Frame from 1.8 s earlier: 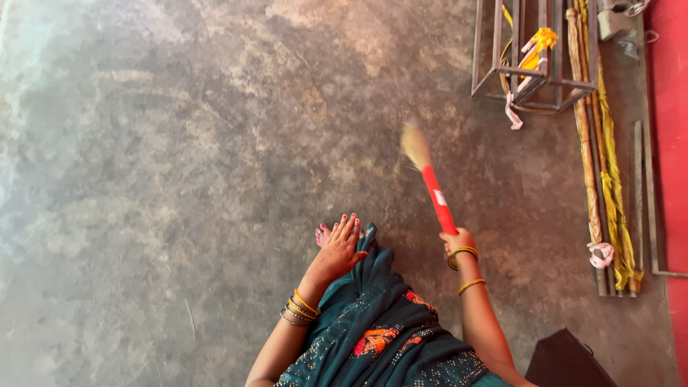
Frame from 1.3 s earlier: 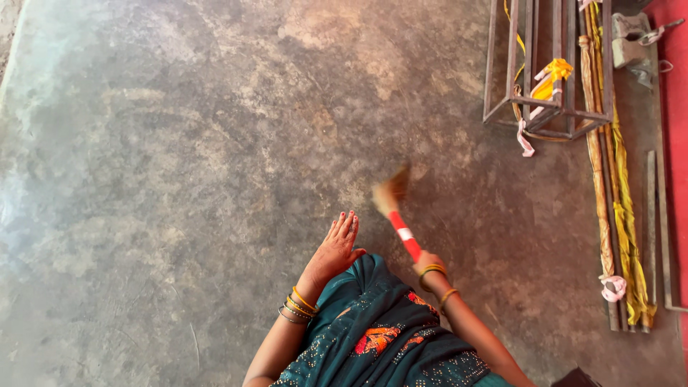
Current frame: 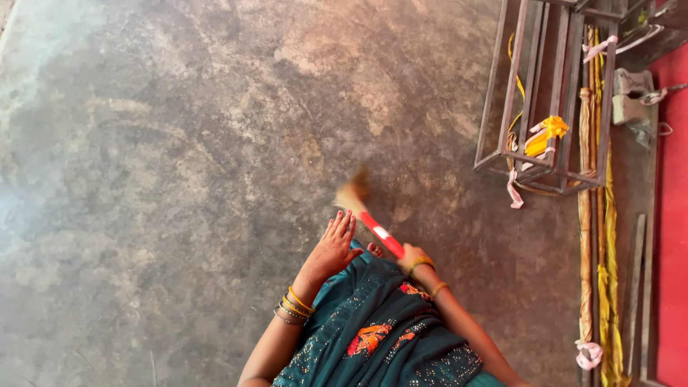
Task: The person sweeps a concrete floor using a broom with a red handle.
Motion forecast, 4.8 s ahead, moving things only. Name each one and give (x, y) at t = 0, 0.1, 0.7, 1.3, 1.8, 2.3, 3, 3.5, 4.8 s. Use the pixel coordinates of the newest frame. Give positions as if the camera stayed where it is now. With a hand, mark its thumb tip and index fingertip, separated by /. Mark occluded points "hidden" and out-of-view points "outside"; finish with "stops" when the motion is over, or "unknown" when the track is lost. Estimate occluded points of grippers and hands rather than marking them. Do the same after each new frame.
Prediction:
red-handled broom: (370, 223) (365, 213) (476, 178) (404, 187) (423, 146) (393, 151) (343, 99) (417, 85) (457, 21)
left hand: (361, 252)/(352, 218) (370, 244)/(361, 211) (402, 228)/(392, 196) (398, 221)/(382, 191) (385, 206)/(368, 177) (354, 157)/(334, 131) (321, 127)/(302, 101) (321, 99)/(302, 76) (379, 8)/outside
right hand: (396, 259)/(401, 249) (397, 248)/(402, 236) (483, 221)/(485, 224) (422, 221)/(424, 211) (449, 198)/(458, 191) (405, 189)/(414, 184) (380, 136)/(384, 132) (419, 116)/(426, 120) (458, 47)/(467, 50)

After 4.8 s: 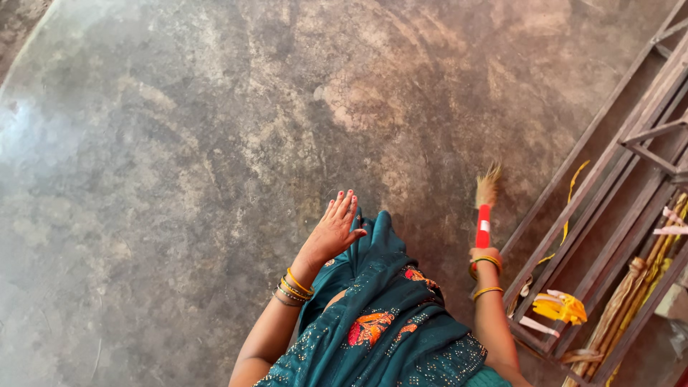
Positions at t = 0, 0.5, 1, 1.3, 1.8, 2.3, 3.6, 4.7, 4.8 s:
red-handled broom: (484, 216) (372, 160) (435, 135) (473, 140) (333, 117) (373, 87) (462, 28) outside outside
left hand: (366, 231)/(353, 197) (366, 218)/(348, 185) (360, 188)/(346, 157) (349, 153)/(336, 122) (332, 135)/(316, 106) (344, 124)/(331, 95) (440, 48)/(423, 20) (457, 16)/outside (460, 7)/outside
right hand: (470, 249)/(479, 254) (397, 200)/(403, 194) (443, 187)/(448, 185) (462, 175)/(469, 179) (365, 153)/(366, 138) (404, 140)/(409, 125) (485, 77)/(488, 74) (470, 26)/(471, 28) (487, 23)/(483, 23)

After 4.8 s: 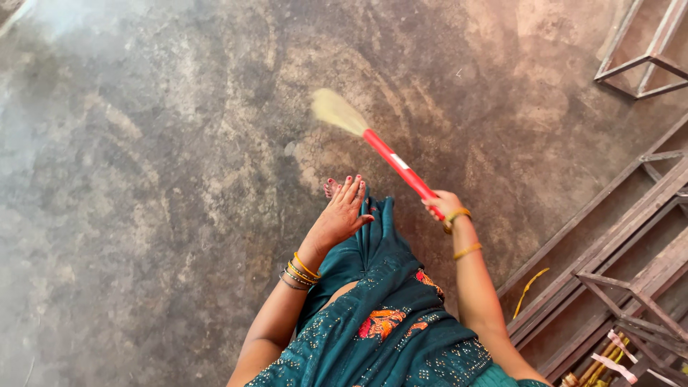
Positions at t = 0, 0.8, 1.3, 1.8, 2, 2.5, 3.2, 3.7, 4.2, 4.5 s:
red-handled broom: (382, 148) (428, 113) (363, 78) (492, 56) (486, 59) outside outside outside outside outside
left hand: (372, 218)/(362, 184) (349, 134)/(335, 104) (342, 109)/(327, 79) (371, 75)/(358, 47) (384, 53)/(367, 27) outside outside outside outside outside
right hand: (422, 199)/(421, 194) (429, 147)/(437, 145) (401, 125)/(408, 117) (479, 98)/(484, 106) (480, 95)/(490, 102) (442, 22)/(446, 20) (474, 30)/(479, 28) (421, 4)/(424, 5) (408, 9)/(412, 10) outside

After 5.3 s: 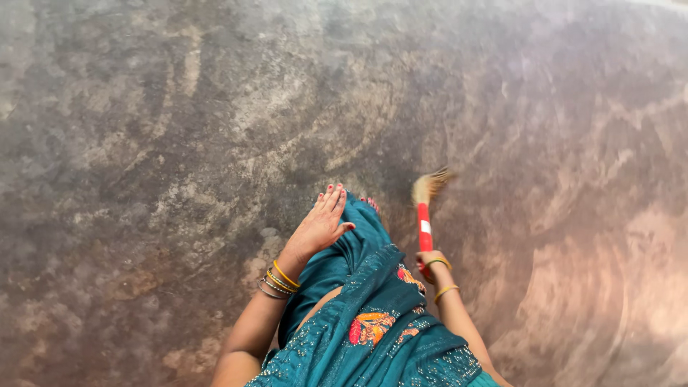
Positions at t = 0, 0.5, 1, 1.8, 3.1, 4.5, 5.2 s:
red-handled broom: (424, 215) (388, 126) (384, 137) (338, 210) (270, 289) (221, 289) (153, 170)
left hand: (353, 225)/(342, 191) (388, 184)/(366, 151) (399, 182)/(369, 160) (388, 199)/(352, 186) (303, 295)/(263, 294) (241, 318)/(200, 324) (182, 260)/(139, 269)
right hand: (413, 251)/(416, 256) (421, 180)/(424, 181) (422, 171)/(427, 172) (394, 198)/(397, 189) (322, 258)/(319, 248) (266, 257)/(252, 250) (216, 186)/(221, 175)

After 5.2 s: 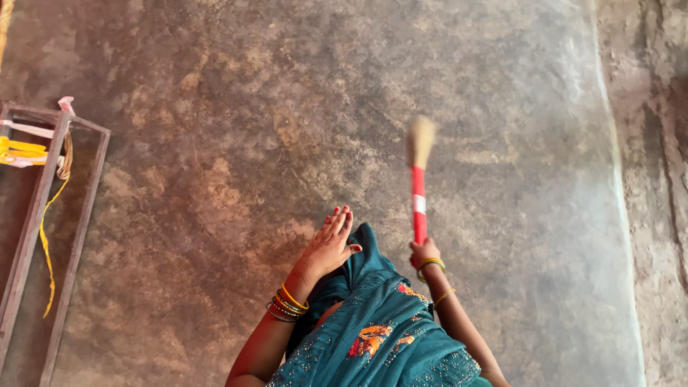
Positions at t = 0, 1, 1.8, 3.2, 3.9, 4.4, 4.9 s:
red-handled broom: (418, 186) (449, 180) (246, 196) (232, 157) (358, 96) (322, 65) (284, 108)
left hand: (362, 248)/(350, 210) (369, 218)/(346, 188) (289, 211)/(262, 184) (240, 184)/(212, 159) (278, 125)/(251, 100) (300, 98)/(275, 71) (308, 84)/(279, 62)
right hand: (410, 240)/(419, 241) (448, 214)/(449, 207) (307, 213)/(302, 213) (284, 183)/(281, 183) (373, 123)/(372, 125) (350, 112)/(346, 114) (327, 116)/(328, 116)

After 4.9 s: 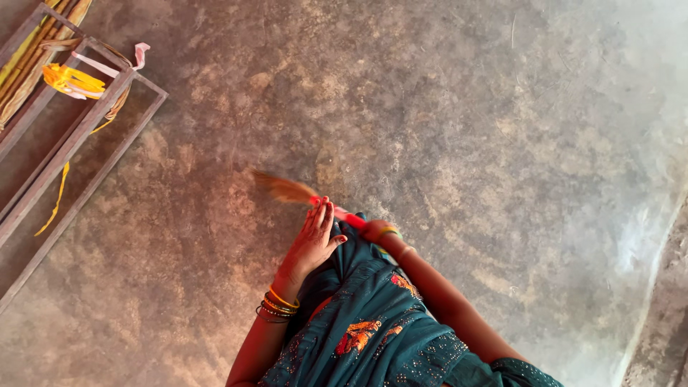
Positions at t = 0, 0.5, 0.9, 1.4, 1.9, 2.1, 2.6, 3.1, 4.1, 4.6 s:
red-handled broom: (321, 204) (468, 199) (412, 150) (273, 137) (387, 120) (414, 110) (321, 62) (404, 59) (484, 97) (527, 119)
left hand: (347, 238)/(330, 201) (364, 225)/(350, 184) (353, 205)/(339, 167) (313, 145)/(301, 108) (296, 114)/(290, 76) (298, 105)/(294, 67) (327, 71)/(325, 34) (401, 38)/(406, 2) (489, 49)/(506, 23) (505, 59)/(531, 39)
right hand: (357, 234)/(359, 231) (452, 224)/(453, 227) (410, 202)/(404, 199) (312, 167)/(315, 166) (385, 150)/(393, 159) (391, 132)/(394, 137) (339, 112)/(339, 110) (414, 106)/(412, 99) (466, 144)/(465, 139) (482, 146)/(483, 145)

